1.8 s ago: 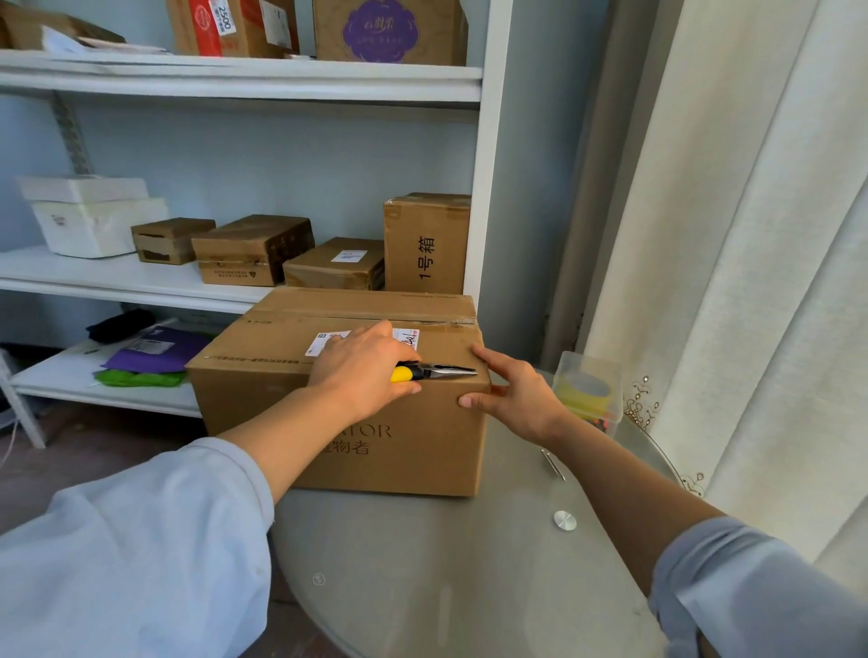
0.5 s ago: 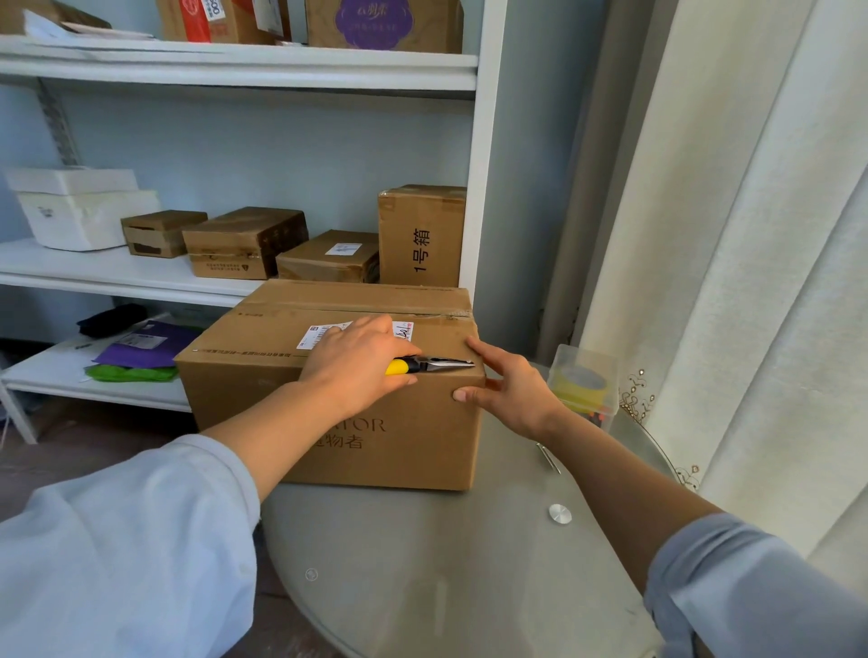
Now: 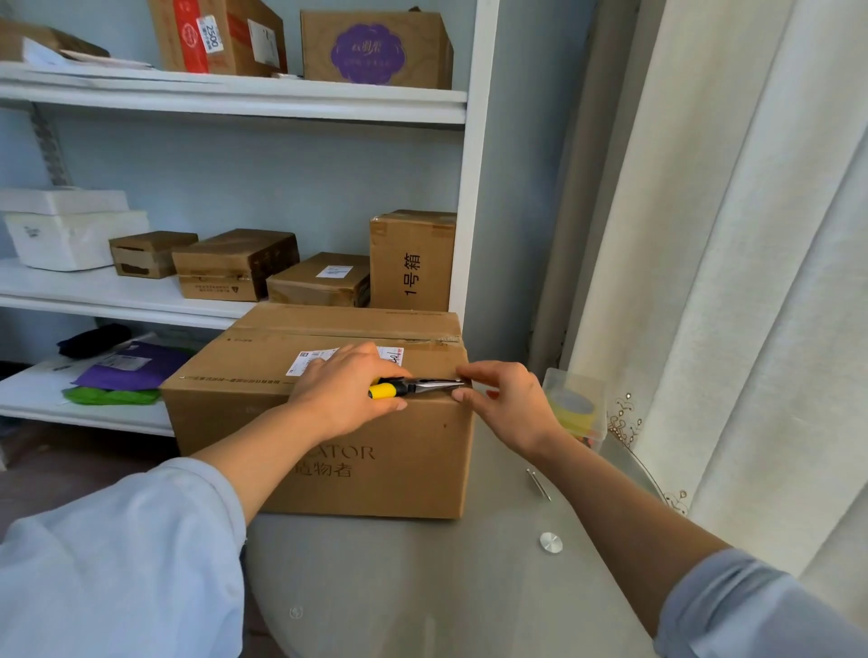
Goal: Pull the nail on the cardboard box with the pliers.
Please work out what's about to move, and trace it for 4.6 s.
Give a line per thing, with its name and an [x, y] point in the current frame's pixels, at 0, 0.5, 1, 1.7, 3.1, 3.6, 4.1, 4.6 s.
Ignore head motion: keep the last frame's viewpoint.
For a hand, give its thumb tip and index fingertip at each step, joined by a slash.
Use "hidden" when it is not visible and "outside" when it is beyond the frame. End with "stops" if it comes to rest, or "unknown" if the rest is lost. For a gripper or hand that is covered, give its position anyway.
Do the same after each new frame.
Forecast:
yellow and black needle-nose pliers: [401, 387] [401, 387] [402, 386] [400, 386] [446, 370] [465, 369] stops
silver nail: [462, 385] [462, 385] [460, 384] [458, 381] [508, 390] [524, 478] stops
left hand: [407, 397]/[416, 368] [413, 404]/[417, 369] [411, 400]/[417, 367] [413, 402]/[416, 366] [451, 376]/[440, 360] [471, 374]/[454, 353] stops
right hand: [453, 388]/[455, 363] [457, 387]/[455, 367] [463, 382]/[456, 370] [455, 366]/[452, 371] [511, 406]/[512, 409] [528, 486]/[543, 486] [541, 481]/[546, 486] [517, 391]/[510, 396]

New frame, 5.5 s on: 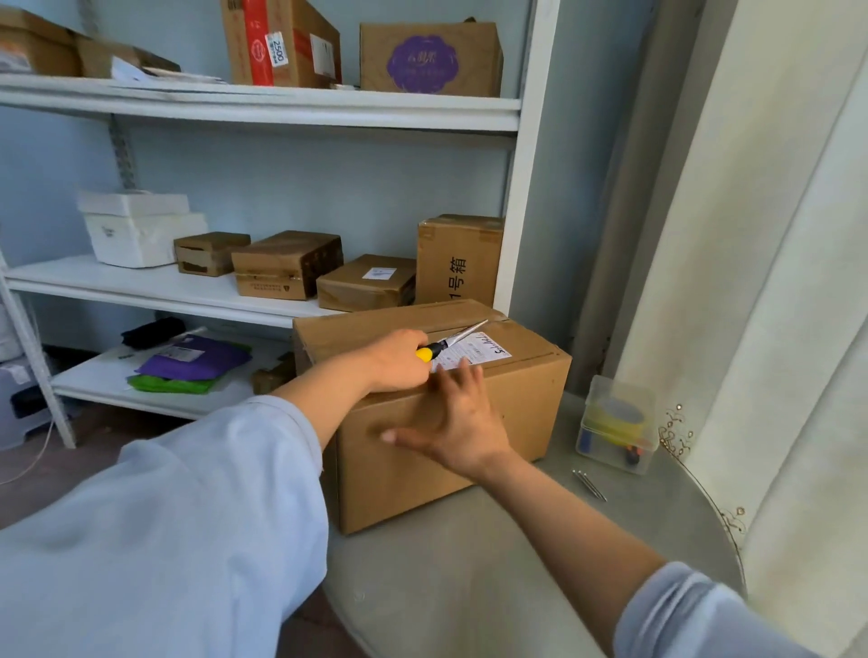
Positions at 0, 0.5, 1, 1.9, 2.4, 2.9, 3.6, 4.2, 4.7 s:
yellow and black needle-nose pliers: [437, 347] [408, 355] [420, 357] [449, 388] [450, 381] [453, 377] [451, 383] stops
left hand: [425, 364]/[426, 361] [390, 368]/[396, 361] [408, 373]/[411, 370] [446, 403]/[474, 361] [442, 383]/[460, 343] [447, 389]/[473, 351] [449, 396]/[461, 365] [446, 397]/[455, 367] [448, 400]/[455, 357]
right hand: [384, 430]/[440, 358] [353, 416]/[433, 368] [373, 425]/[424, 361] [481, 433]/[500, 373] [481, 432]/[501, 374] [481, 433]/[502, 373] [479, 432]/[501, 372] [488, 411]/[507, 374] [493, 406]/[505, 370]

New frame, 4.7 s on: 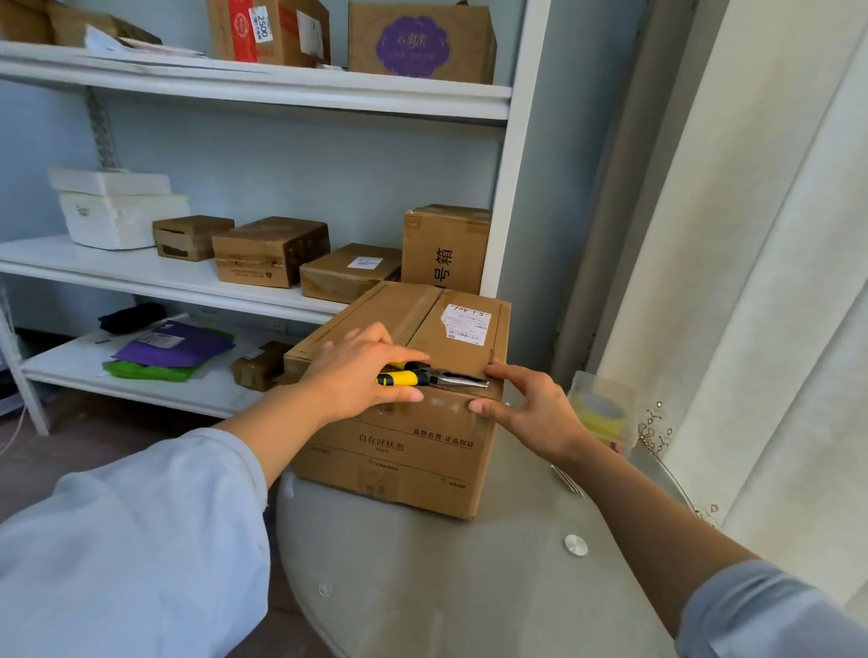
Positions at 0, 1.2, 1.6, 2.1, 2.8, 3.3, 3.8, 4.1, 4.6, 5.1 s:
large cardboard box with white label: [401, 397] [401, 397] [401, 397] [401, 397] [401, 397] [401, 397] [401, 397] [424, 392] [446, 386] [448, 388]
yellow and black needle-nose pliers: [423, 376] [430, 372] [426, 378] [429, 377] [430, 377] [428, 376] [440, 373] [481, 373] [520, 365] [521, 366]
silver nail: [486, 384] [486, 384] [487, 381] [487, 381] [488, 372] [487, 367] [526, 332] [546, 346] [568, 396] [559, 472]
left hand: [422, 392]/[432, 348] [428, 383]/[435, 354] [429, 389]/[434, 350] [429, 385]/[439, 358] [428, 385]/[439, 351] [429, 385]/[436, 360] [443, 385]/[438, 354] [492, 381]/[455, 362] [508, 370]/[493, 356] [521, 372]/[500, 353]
right hand: [469, 399]/[484, 362] [491, 377]/[484, 371] [487, 365]/[482, 367] [484, 374]/[482, 375] [485, 361]/[484, 369] [481, 369]/[485, 374] [524, 329]/[518, 340] [538, 358]/[536, 353] [568, 407]/[565, 406] [562, 480]/[566, 482]

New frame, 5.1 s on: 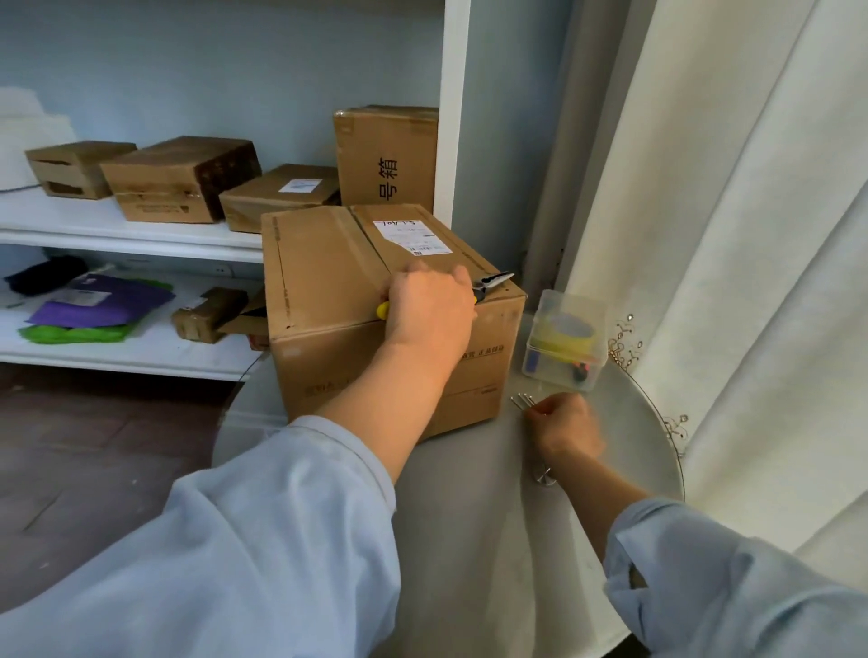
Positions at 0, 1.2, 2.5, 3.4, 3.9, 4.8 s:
large cardboard box with white label: [389, 323] [374, 333] [365, 331] [349, 330] [349, 330] [368, 329]
yellow and black needle-nose pliers: [475, 289] [53, 248] outside hidden [602, 484] [495, 623]
left hand: [475, 296]/[449, 275] [224, 311]/[225, 306] [238, 304]/[221, 315] [435, 347]/[408, 308] [510, 390]/[509, 377] [345, 323]/[359, 243]
right hand: [529, 407]/[534, 409] [491, 298]/[491, 279] [443, 389]/[492, 358] [460, 301]/[466, 299] [560, 429]/[563, 431] [460, 399]/[474, 357]

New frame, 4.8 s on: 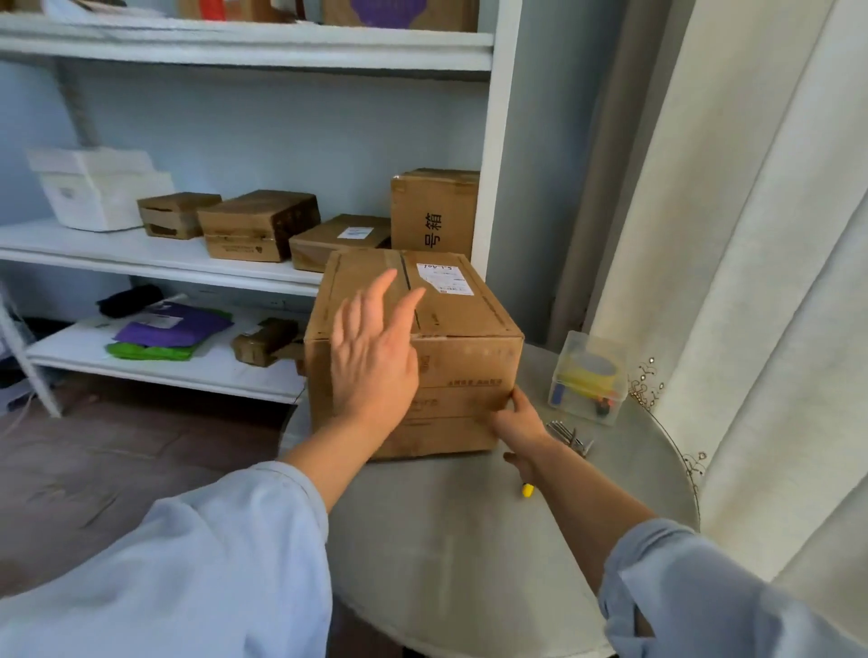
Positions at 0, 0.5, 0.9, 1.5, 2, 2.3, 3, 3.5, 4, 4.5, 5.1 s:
large cardboard box with white label: [411, 353] [379, 355] [386, 295] [400, 324] [401, 321] [378, 299] [391, 377] [401, 372] stops
yellow and black needle-nose pliers: [559, 450] [559, 450] [559, 450] [559, 450] [559, 450] [559, 450] [559, 450] [559, 450] [570, 463] [590, 312] [492, 303]
left hand: [398, 344]/[413, 282] [316, 406]/[262, 397] [290, 338]/[263, 305] [314, 227]/[254, 213] [352, 324]/[282, 326] [356, 284]/[268, 259] [474, 360]/[440, 313] [507, 364]/[459, 310] [528, 345]/[512, 311] [567, 286]/[540, 251] [491, 364]/[467, 307]
right hand: [487, 417]/[500, 383] [441, 436]/[472, 400] [462, 354]/[485, 319] [501, 254]/[536, 263] [467, 341]/[491, 363] [474, 320]/[496, 332] [493, 341]/[492, 333] [569, 449]/[584, 433] [584, 475]/[593, 462] [568, 331]/[579, 339] [492, 327]/[489, 325]

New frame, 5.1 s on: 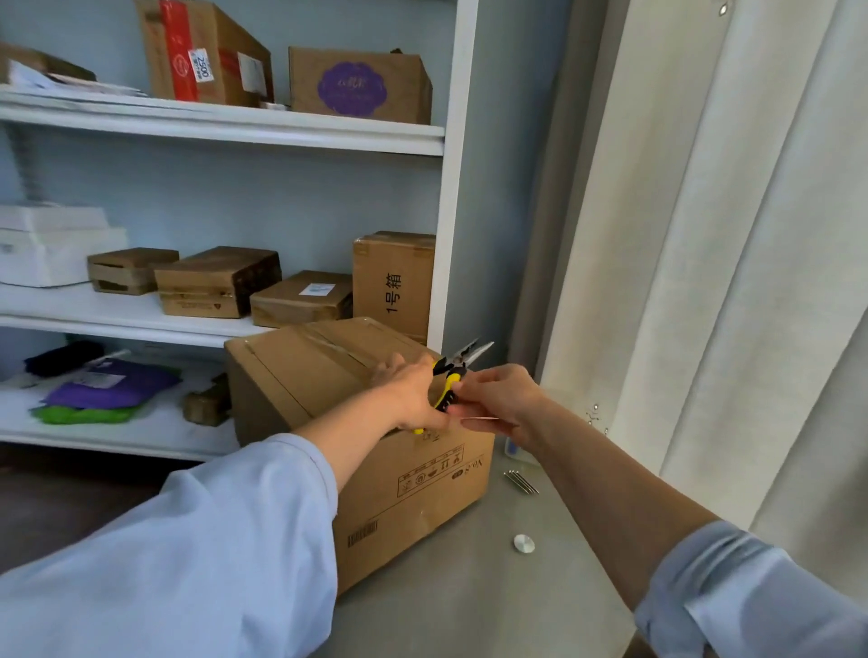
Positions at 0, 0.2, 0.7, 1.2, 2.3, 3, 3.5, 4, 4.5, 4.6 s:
large cardboard box with white label: [364, 441] [364, 441] [357, 446] [350, 440] [361, 423] stops
yellow and black needle-nose pliers: [452, 369] [437, 358] [390, 389] [392, 394] [399, 385] stops
left hand: [453, 422]/[430, 368] [442, 401]/[422, 358] [384, 411]/[411, 375] [381, 402]/[412, 370] [385, 396]/[416, 373] [378, 395]/[415, 364] [385, 398]/[419, 365] [378, 391]/[417, 369] [390, 396]/[417, 372] [391, 397]/[420, 372]
right hand: [453, 387]/[451, 385] [478, 384]/[490, 364] [419, 411]/[450, 377] [412, 425]/[444, 388] [422, 420]/[451, 390] [413, 430]/[440, 398] [412, 428]/[439, 395] [414, 430]/[439, 393] [425, 429]/[444, 382] [426, 428]/[448, 379]

